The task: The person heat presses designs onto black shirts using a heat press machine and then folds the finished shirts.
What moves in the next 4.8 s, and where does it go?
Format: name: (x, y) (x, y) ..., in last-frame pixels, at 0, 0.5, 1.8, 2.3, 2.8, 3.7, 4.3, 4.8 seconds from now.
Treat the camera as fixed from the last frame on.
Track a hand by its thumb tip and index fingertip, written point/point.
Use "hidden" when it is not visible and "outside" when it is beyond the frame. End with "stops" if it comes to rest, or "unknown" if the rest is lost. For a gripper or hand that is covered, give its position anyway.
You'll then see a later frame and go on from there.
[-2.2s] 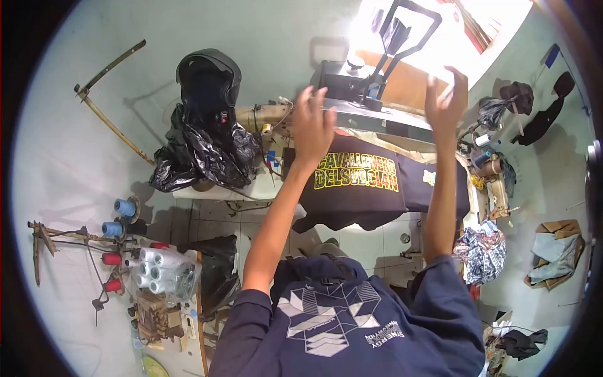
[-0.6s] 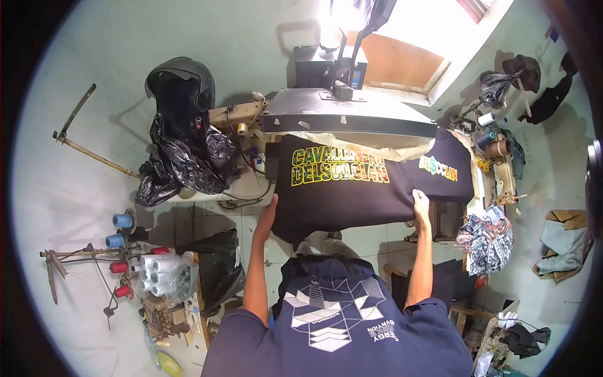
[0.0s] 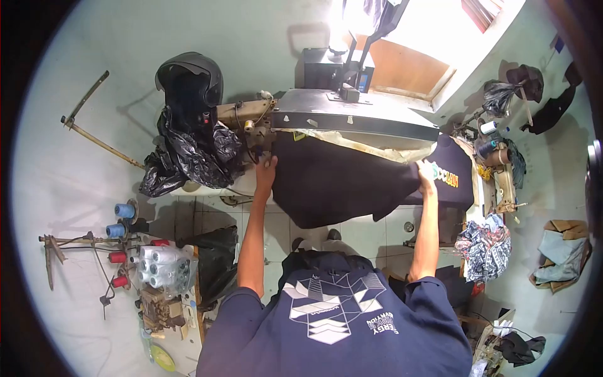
heat press lid with handle: (353, 113) (353, 113) (353, 113) (353, 113) (352, 111) (346, 132) (339, 157) (340, 160)
left hand: (276, 155)/(274, 156) (283, 190)/(283, 188) (281, 201)/(274, 191) (310, 194)/(291, 181) (311, 194)/(288, 178) (310, 196)/(287, 180) (268, 192)/(288, 192) (295, 177)/(295, 200)
right hand: (414, 161)/(417, 157) (412, 187)/(404, 185) (448, 164)/(446, 167) (411, 12)/outside (360, 36)/(355, 17) (332, 46)/(352, 65) (337, 213)/(346, 210) (330, 214)/(339, 206)

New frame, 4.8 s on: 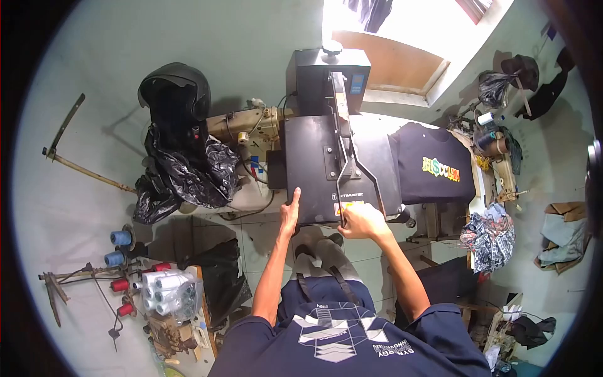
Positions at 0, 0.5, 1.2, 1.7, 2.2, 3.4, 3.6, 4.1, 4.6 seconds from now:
heat press lid with handle: (341, 166) (340, 166) (342, 165) (332, 179) (331, 185) (332, 177) (331, 176) (333, 167) (343, 156)
left hand: (298, 190)/(299, 212) (299, 188)/(294, 216) (299, 189)/(291, 214) (302, 184)/(297, 207) (299, 187)/(295, 208) (304, 176)/(295, 196) (299, 180)/(287, 204) (298, 165)/(287, 195) (302, 149)/(279, 179)
right hand: (341, 228)/(349, 218) (345, 225)/(353, 225) (341, 208)/(357, 215) (396, 134)/(398, 144) (389, 127)/(395, 138) (392, 120)/(394, 130) (393, 122)/(394, 130) (389, 112)/(395, 119) (294, 163)/(293, 147)

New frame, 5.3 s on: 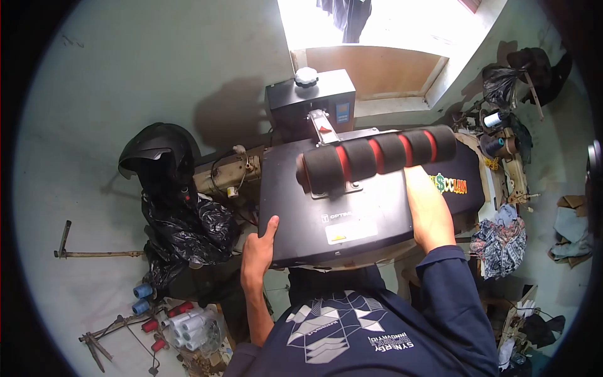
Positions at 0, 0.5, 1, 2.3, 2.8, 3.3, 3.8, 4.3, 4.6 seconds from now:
heat press lid with handle: (337, 198) (336, 195) (335, 201) (332, 206) (332, 208) (334, 210) (324, 225) (321, 235) (322, 237)
left hand: (277, 217)/(270, 242) (274, 213)/(273, 242) (286, 236)/(284, 247) (298, 243)/(291, 246) (298, 245)/(293, 253) (300, 246)/(295, 251) (298, 247)/(292, 252) (299, 248)/(292, 251) (306, 253)/(294, 240)
right hand: (328, 177)/(333, 162) (363, 150)/(368, 145) (369, 142)/(373, 139) (372, 160)/(365, 151) (378, 154)/(384, 147) (381, 239)/(385, 224) (323, 301)/(347, 284) (336, 286)/(339, 279) (331, 286)/(340, 279)

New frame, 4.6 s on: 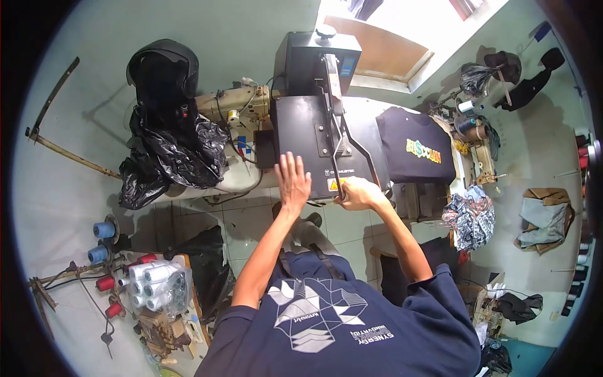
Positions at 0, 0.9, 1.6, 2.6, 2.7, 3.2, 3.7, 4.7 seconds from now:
heat press lid with handle: (333, 146) (341, 148) (344, 151) (336, 141) (337, 140) (350, 139) (358, 134) (360, 131)
left hand: (307, 173)/(298, 156) (384, 190)/(378, 186) (381, 188)/(379, 185) (375, 181)/(374, 171) (377, 177)/(370, 169) (386, 182)/(370, 177) (369, 190)/(361, 190) (373, 183)/(367, 189)
right hand: (337, 200)/(345, 195) (343, 194)/(345, 189) (345, 196)/(345, 192) (343, 194)/(351, 188) (339, 196)/(349, 180) (345, 213)/(352, 188) (398, 172)/(402, 171) (385, 158)/(378, 171)

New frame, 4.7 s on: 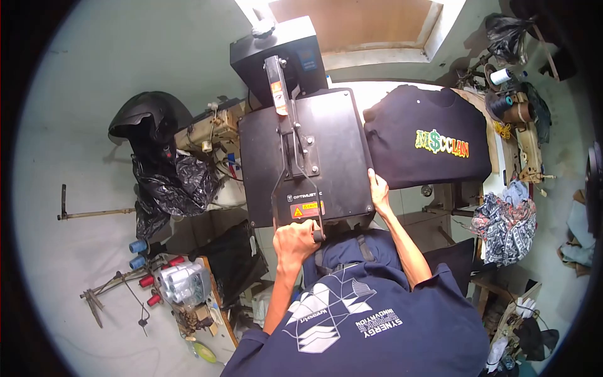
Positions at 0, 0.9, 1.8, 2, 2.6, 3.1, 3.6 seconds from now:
right hand: (370, 170)/(366, 183) (337, 209)/(340, 182) stops

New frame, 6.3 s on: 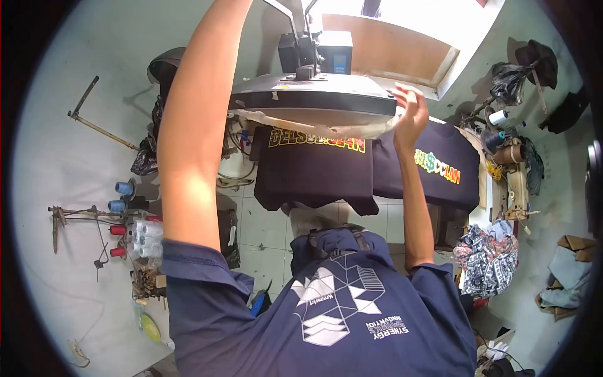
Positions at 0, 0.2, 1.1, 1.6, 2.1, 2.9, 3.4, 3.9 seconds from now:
black shirt with yellow lettering: (316, 168) (316, 168) (317, 170) (307, 172) (302, 189) (332, 253) (384, 344) (354, 352)

